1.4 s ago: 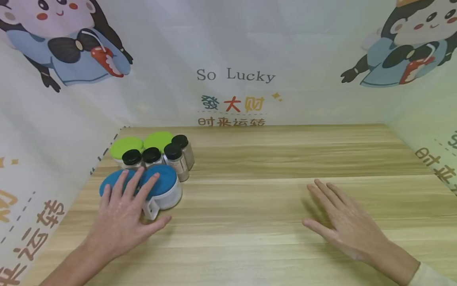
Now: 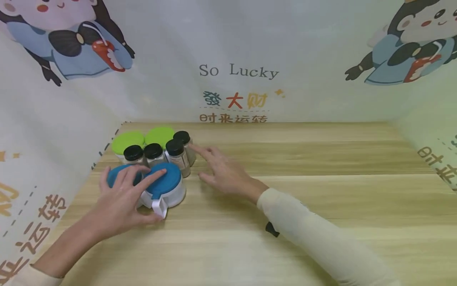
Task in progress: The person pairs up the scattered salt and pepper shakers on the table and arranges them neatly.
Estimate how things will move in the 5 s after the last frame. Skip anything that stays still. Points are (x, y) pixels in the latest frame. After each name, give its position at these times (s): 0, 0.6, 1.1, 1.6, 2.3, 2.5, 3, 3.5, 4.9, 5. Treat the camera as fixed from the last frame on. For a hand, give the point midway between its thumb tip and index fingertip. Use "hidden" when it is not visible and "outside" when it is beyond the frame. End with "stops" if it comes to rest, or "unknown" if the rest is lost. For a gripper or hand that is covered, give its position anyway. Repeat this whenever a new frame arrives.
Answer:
white seasoning pot with blue lid: (166, 185) (166, 185) (164, 190) (166, 191) (168, 191) (168, 192) (184, 189) (212, 181) (276, 160) (279, 159)
round labeled shaker with black cap: (179, 157) (178, 158) (184, 162) (185, 164) (200, 168) (200, 167) (226, 167) (246, 172) (296, 160) (300, 159)
left hand: (165, 191) (166, 189) (168, 191) (171, 191) (173, 187) (173, 189) (187, 185) (212, 180) (269, 160) (273, 158)
right hand: (192, 158) (176, 153) (180, 153) (181, 160) (193, 164) (192, 165) (218, 165) (237, 171) (284, 157) (287, 156)

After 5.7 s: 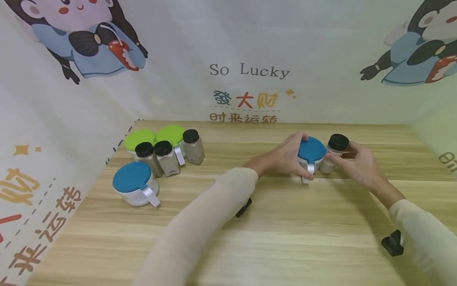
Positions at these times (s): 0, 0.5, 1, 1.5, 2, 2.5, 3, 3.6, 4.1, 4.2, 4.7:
left hand: (301, 156) (305, 154) (305, 154) (291, 141) (261, 123) (202, 126) (158, 168) (149, 175) (148, 182) stops
right hand: (318, 151) (321, 149) (321, 149) (333, 124) (293, 121) (265, 135) (238, 143) (204, 143) (190, 143) stops

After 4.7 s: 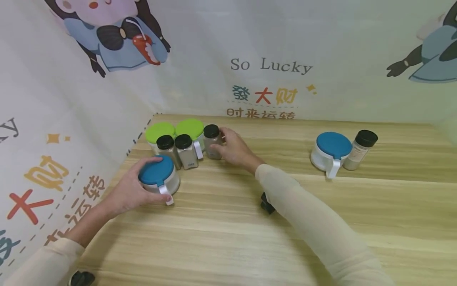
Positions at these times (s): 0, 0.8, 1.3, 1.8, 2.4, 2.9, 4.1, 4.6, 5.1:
white seasoning pot with blue lid: (159, 176) (163, 179) (183, 176) (202, 170) (227, 160) (249, 152) (261, 146) stops
square shaker with black cap: (214, 142) (228, 144) (234, 148) (236, 158) (253, 156) (273, 151) (284, 147) stops
left hand: (165, 174) (168, 176) (187, 175) (206, 170) (229, 160) (249, 153) (259, 145) (207, 110) (149, 119)
right hand: (209, 138) (222, 139) (227, 143) (230, 151) (246, 149) (266, 143) (281, 137) (240, 122) (202, 137)

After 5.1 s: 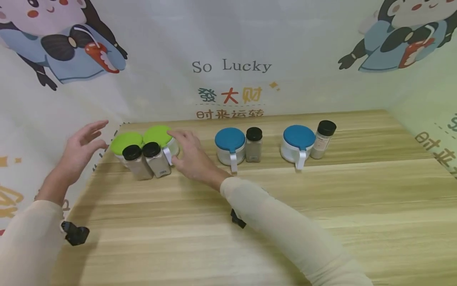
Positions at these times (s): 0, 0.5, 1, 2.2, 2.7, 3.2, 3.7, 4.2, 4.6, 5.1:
white seasoning pot with green lid: (127, 147) (127, 147) (127, 147) (116, 147) (115, 150) (107, 159) (96, 181) (124, 203) (170, 206) (218, 193)
square shaker with black cap: (156, 160) (156, 160) (156, 159) (159, 163) (162, 164) (165, 166) (174, 173) (193, 179) (208, 188) (248, 187)
left hand: (112, 129) (126, 151) (132, 150) (124, 150) (125, 149) (115, 155) (105, 178) (133, 202) (178, 206) (223, 194)
right hand: (170, 143) (167, 158) (161, 152) (160, 157) (163, 160) (163, 161) (171, 166) (189, 173) (204, 180) (241, 183)

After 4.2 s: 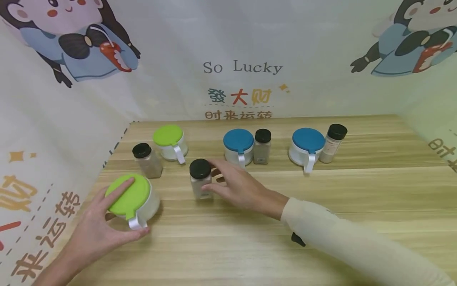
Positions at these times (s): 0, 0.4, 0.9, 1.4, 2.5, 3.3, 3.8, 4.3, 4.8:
white seasoning pot with green lid: (134, 200) (178, 204) (227, 193) (258, 182) (324, 181) (329, 182) (328, 184) (325, 188) (325, 188)
square shaker with black cap: (202, 179) (217, 188) (256, 188) (287, 188) (352, 183) (357, 182) stops
left hand: (142, 199) (186, 204) (231, 195) (259, 186) (320, 183) (326, 187) (326, 187) (322, 185) (264, 159)
right hand: (198, 172) (213, 180) (250, 184) (278, 183) (338, 179) (344, 178) (343, 178) (378, 153) (359, 151)

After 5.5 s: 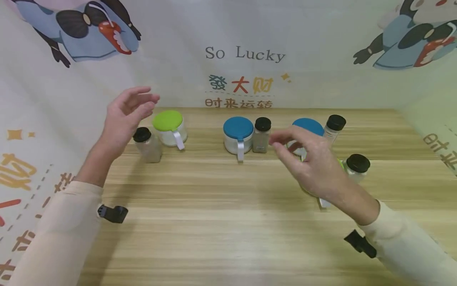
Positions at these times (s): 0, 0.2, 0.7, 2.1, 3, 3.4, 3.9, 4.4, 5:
white seasoning pot with green lid: (170, 128) (170, 128) (170, 128) (170, 129) (172, 128) (161, 128) (166, 144) (181, 154) (208, 170)
square shaker with black cap: (147, 145) (147, 145) (147, 145) (169, 163) (174, 166) (180, 158) (193, 151) (207, 152) (236, 171)
left hand: (155, 101) (133, 107) (128, 126) (157, 133) (174, 129) (164, 130) (169, 145) (183, 156) (212, 173)
right hand: (262, 145) (224, 153) (163, 152) (168, 158) (172, 158) (176, 151) (188, 144) (201, 148) (229, 161)

